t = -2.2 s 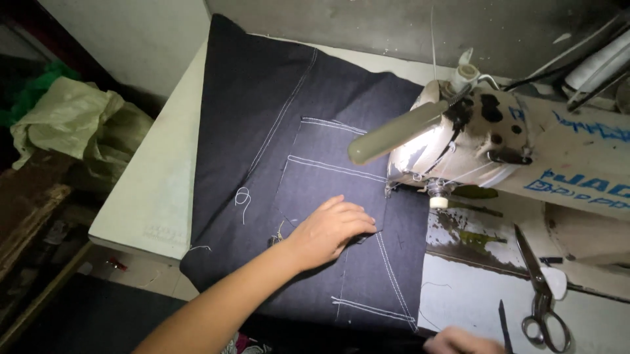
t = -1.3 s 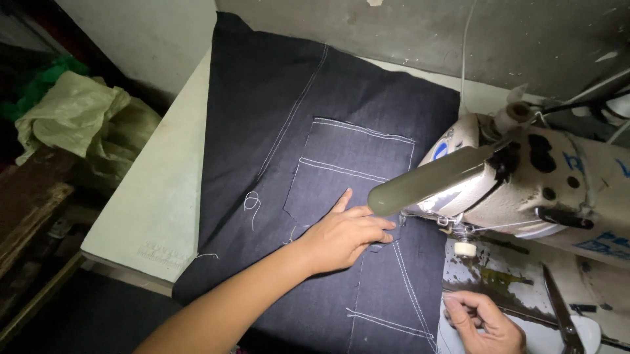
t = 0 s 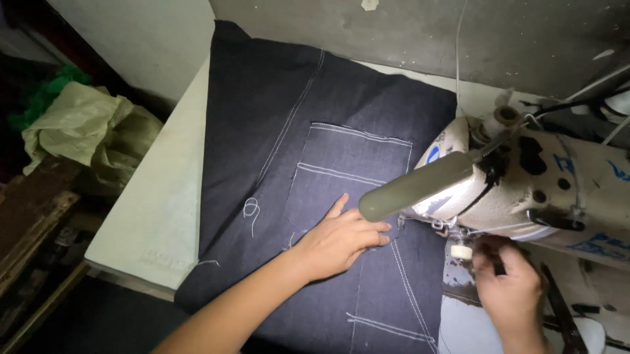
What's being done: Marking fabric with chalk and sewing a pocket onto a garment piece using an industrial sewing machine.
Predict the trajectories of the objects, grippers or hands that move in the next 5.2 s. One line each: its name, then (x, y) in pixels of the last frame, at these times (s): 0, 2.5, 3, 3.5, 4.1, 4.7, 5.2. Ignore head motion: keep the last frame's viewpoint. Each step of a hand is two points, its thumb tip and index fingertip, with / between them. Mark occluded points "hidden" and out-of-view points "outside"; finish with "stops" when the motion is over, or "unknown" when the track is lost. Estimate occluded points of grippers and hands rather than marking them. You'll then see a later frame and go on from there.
dark denim garment piece with stitched pockets: (315, 206) (320, 206) (305, 178) (301, 181) (298, 179) (293, 189) (292, 192)
left hand: (365, 245)/(386, 243) (392, 260)/(394, 226) (368, 188)/(375, 158) (371, 189)/(373, 154) (370, 181)/(371, 146) (345, 288)/(352, 277) (342, 288)/(343, 272)

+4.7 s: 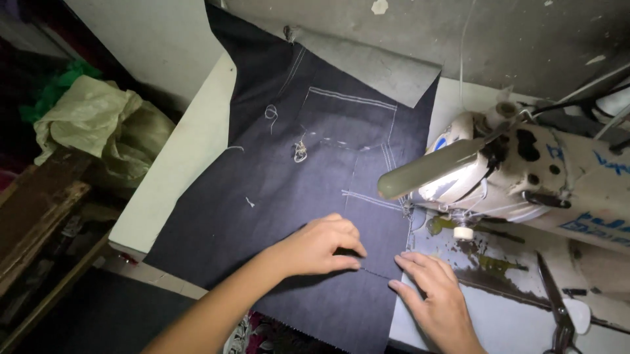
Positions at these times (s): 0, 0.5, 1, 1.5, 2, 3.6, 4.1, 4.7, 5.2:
dark denim garment piece with stitched pockets: (310, 177) (309, 180) (310, 178) (310, 174) (313, 166) (316, 157) (304, 161) (281, 235) (273, 239)
large metal tailor's scissors: (559, 313) (559, 313) (559, 313) (559, 313) (559, 313) hidden (612, 314) stops
left hand: (359, 266)/(364, 257) (356, 266)/(356, 252) (368, 269)/(370, 256) (358, 264)/(368, 258) (354, 237)/(371, 234) (370, 209)/(380, 202) (260, 153)/(275, 144) (257, 192)/(259, 189) (278, 198)/(273, 170)
right hand: (394, 284)/(396, 260) (391, 284)/(394, 260) (392, 277)/(394, 258) (398, 282)/(394, 267) (419, 259)/(396, 241) unknown

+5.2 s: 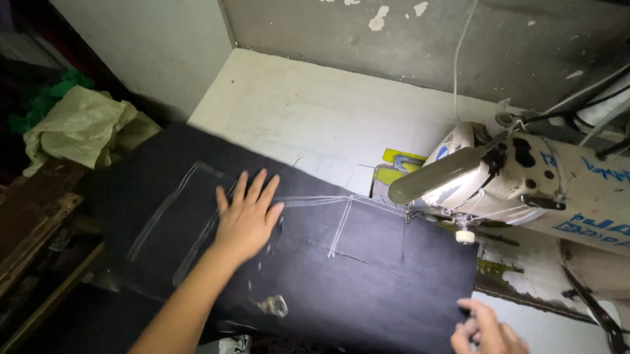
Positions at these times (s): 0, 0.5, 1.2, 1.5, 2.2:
dark denim garment piece with stitched pockets: (276, 246) (293, 251) stops
left hand: (281, 205)/(275, 178) (343, 228)/(362, 211) (390, 247)/(411, 243) (380, 278)/(406, 279) (390, 275)/(388, 264)
right hand: (462, 333)/(460, 304) (412, 267)/(420, 251) (403, 260)/(406, 260) (413, 268)/(407, 264) (407, 276)/(404, 263)

